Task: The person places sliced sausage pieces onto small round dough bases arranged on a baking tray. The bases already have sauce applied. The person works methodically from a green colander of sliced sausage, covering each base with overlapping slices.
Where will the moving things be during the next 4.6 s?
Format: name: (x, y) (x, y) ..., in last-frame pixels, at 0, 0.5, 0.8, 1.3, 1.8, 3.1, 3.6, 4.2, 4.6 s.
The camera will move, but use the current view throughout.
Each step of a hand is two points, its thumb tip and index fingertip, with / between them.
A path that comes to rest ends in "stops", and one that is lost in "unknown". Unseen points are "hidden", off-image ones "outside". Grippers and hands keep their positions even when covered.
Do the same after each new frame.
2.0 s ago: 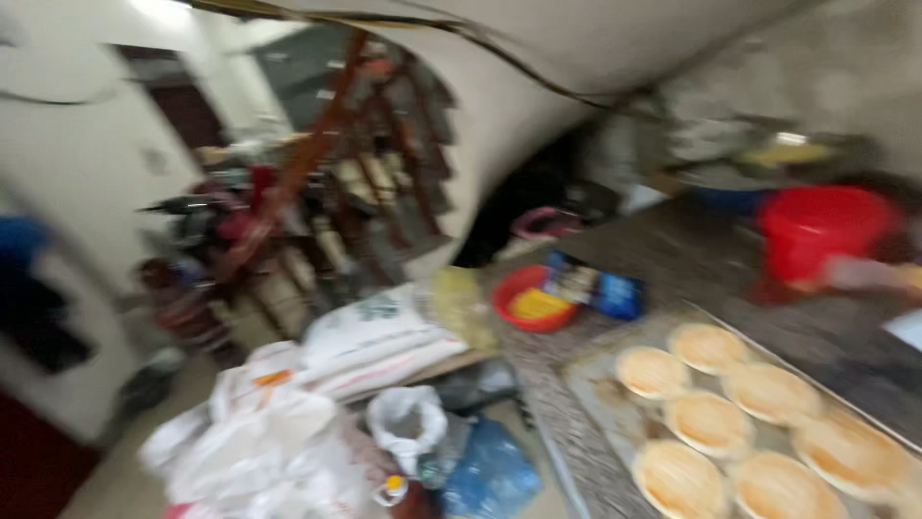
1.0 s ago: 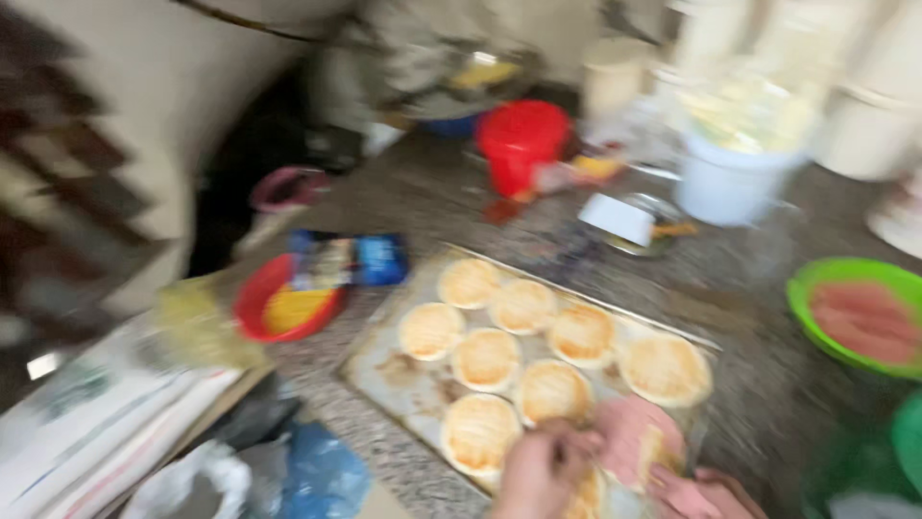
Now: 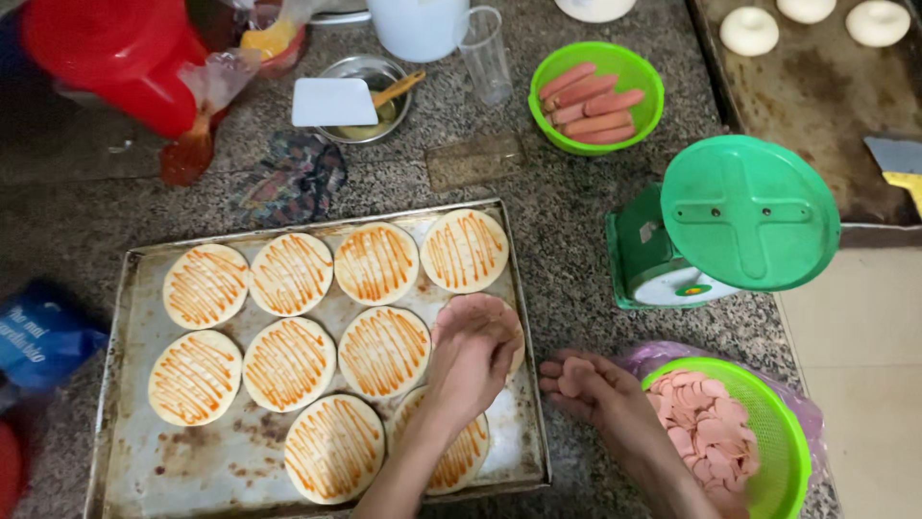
handful of sausage slices: (575, 376) (570, 372) (567, 369) (558, 370) (541, 391) (550, 381) (535, 400) (553, 374) (550, 378)
left hand: (515, 343)/(519, 344) (522, 335)/(519, 335) (510, 328)/(505, 334) (510, 320)/(503, 323) (521, 384)/(522, 386) (507, 355)/(499, 355) (512, 393)/(516, 389) (509, 372)/(500, 382) (499, 367)/(483, 337)
right hand: (575, 372)/(561, 359) (568, 369)/(560, 367) (565, 369)/(564, 371) (568, 364)/(558, 361) (544, 383)/(529, 376) (560, 370)/(548, 371) (539, 383)/(534, 399) (560, 371)/(555, 365) (553, 371)/(545, 365)

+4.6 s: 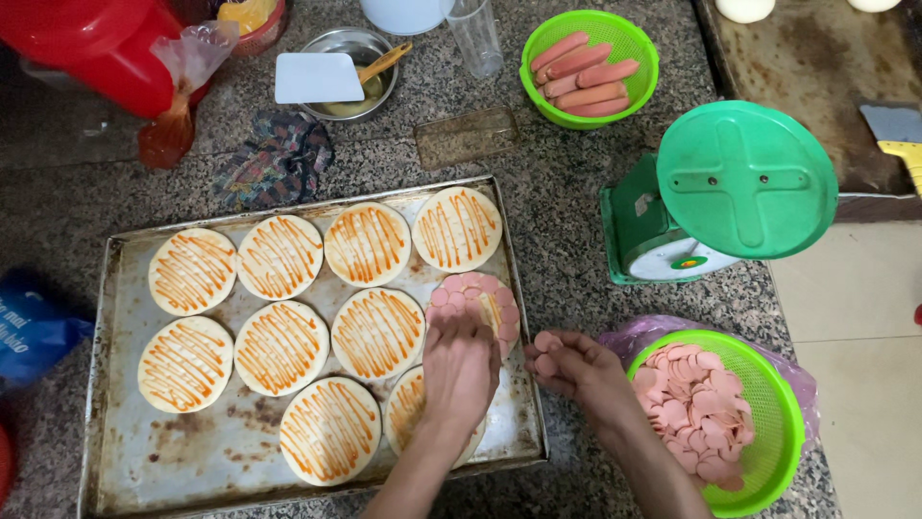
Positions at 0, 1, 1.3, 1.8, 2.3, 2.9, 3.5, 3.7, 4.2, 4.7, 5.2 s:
handful of sausage slices: (546, 353) (529, 357) (536, 350) (535, 353) (535, 357) (538, 349) (525, 353) (526, 353) (538, 350) (526, 361) (504, 393)
left hand: (495, 344)/(478, 314) (456, 296)/(461, 292) (474, 302)/(483, 313) (482, 301)/(490, 300) (465, 303)/(464, 320) (484, 312)/(480, 310) (522, 351)/(521, 347) (525, 363)/(529, 352) (493, 337)/(498, 343) (500, 349)/(505, 348) (428, 398)/(430, 404)
right hand: (549, 346)/(541, 341) (534, 338)/(530, 340) (540, 343)/(540, 329) (537, 337)/(532, 335) (530, 358)/(537, 337) (542, 348)/(554, 336) (540, 349)/(537, 333) (536, 348)/(539, 331) (548, 345)/(549, 332) (539, 357)/(536, 345) (511, 393)/(503, 380)

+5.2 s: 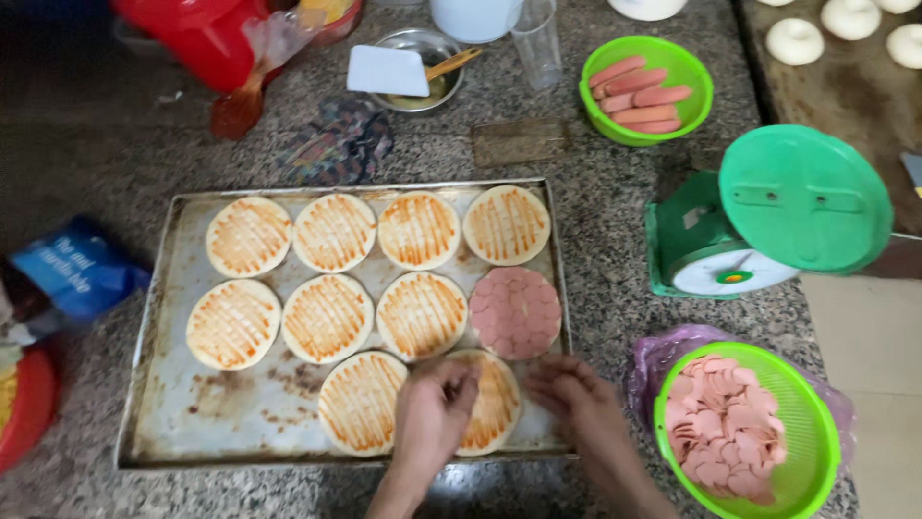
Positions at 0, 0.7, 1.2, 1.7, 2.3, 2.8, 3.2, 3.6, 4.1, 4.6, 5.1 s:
handful of sausage slices: (545, 383) (547, 383) (536, 384) (515, 387) (511, 388) (535, 371) (527, 379) (509, 391) hidden hidden hidden
left hand: (476, 376)/(476, 383) (472, 356)/(466, 361) (477, 364)/(482, 372) (501, 396)/(506, 388) (497, 394)/(494, 389) (478, 382)/(480, 375) (468, 373)/(462, 379) (476, 385)/(477, 379) (459, 398)/(462, 407) (472, 398)/(463, 394) (475, 398)/(461, 388)
right hand: (551, 384)/(544, 371) (554, 378)/(547, 365) (538, 385)/(523, 356) (518, 383)/(510, 388) (520, 383)/(510, 383) (537, 377)/(539, 373) (531, 384)/(526, 380) (513, 396)/(510, 394) (532, 382)/(523, 389) (528, 394)/(513, 398) (531, 399)/(520, 401)

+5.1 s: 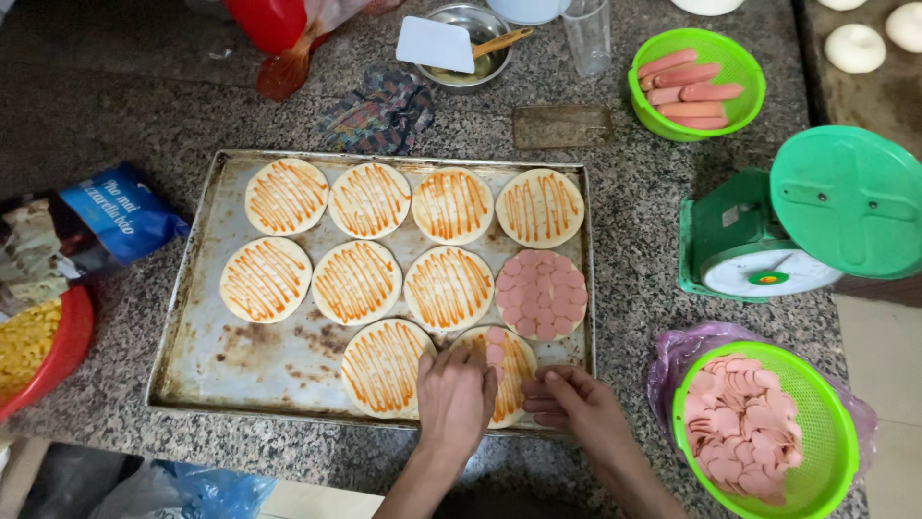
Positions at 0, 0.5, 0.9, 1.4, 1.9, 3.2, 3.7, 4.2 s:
handful of sausage slices: hidden hidden hidden hidden (729, 418) (559, 402) (545, 408) (541, 415)
left hand: (496, 372)/(482, 362) (508, 389)/(487, 411) (575, 444)/(557, 457) (618, 503)/outside (642, 448)/(634, 443) (500, 400)/(499, 404) (503, 387)/(487, 400) (494, 404)/(496, 399)
right hand: (550, 379)/(538, 380) (755, 408)/(752, 393) (700, 441)/(695, 381) (729, 432)/(704, 407) (721, 404)/(698, 377) (553, 401)/(542, 391) (548, 404)/(541, 397) (538, 409)/(527, 405)

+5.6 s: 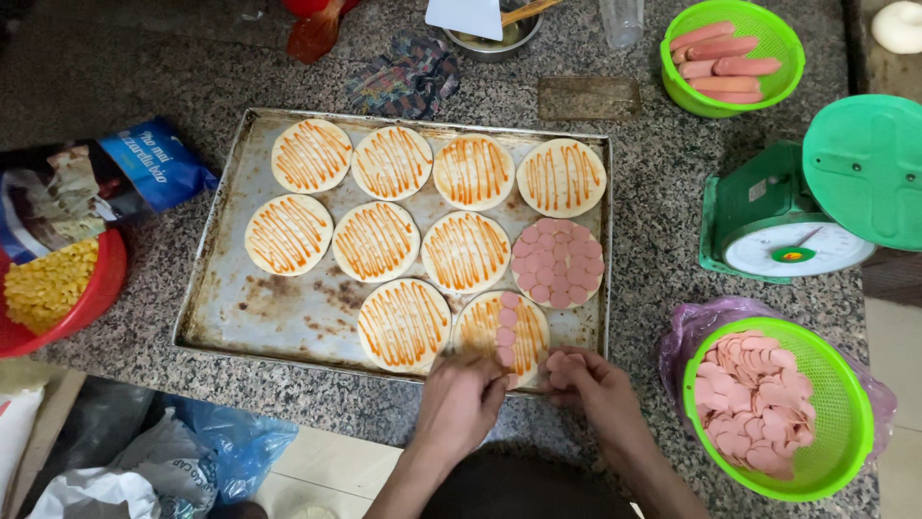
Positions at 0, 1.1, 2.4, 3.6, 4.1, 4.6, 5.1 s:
handful of sausage slices: (562, 369) (541, 350) (531, 328) (535, 340) (514, 342) (526, 345) (526, 343)
left hand: (505, 384)/(501, 389) (467, 306)/(466, 321) (517, 320)/(521, 307) (474, 293)/(464, 287) (498, 332)/(497, 336) (460, 316)/(457, 326) (466, 315)/(453, 325)
right hand: (560, 360)/(550, 357) (538, 345)/(529, 336) (538, 322)/(529, 314) (531, 329)/(523, 337) (518, 348)/(513, 329) (525, 338)/(514, 334) (525, 345)/(514, 331)

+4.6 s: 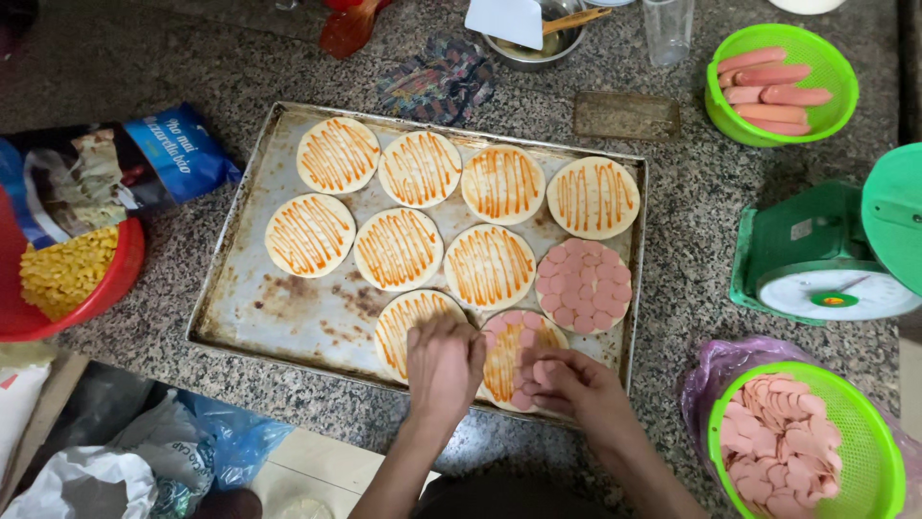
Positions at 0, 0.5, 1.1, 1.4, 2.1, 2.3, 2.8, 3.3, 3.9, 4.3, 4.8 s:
handful of sausage slices: (546, 373) (546, 371) (533, 391) (541, 384) (538, 381) (535, 380) (545, 380) (538, 378) (544, 379) (552, 377) (538, 373)
left hand: (480, 338)/(475, 347) (486, 337)/(471, 346) (515, 397)/(521, 381) (458, 356)/(453, 375) (472, 358)/(470, 364) (488, 357)/(485, 370) (461, 359)/(464, 372) (482, 379)/(475, 386) (472, 375)/(481, 360) (498, 389)/(488, 386) (521, 381)/(522, 382)
right hand: (546, 367)/(533, 360) (546, 373)/(533, 357) (529, 396)/(518, 360) (534, 384)/(523, 374) (547, 375)/(532, 368) (544, 372)/(532, 366) (547, 369)/(526, 365) (538, 382)/(528, 367) (548, 376)/(537, 368) (550, 377)/(548, 373) (548, 379)/(539, 370)

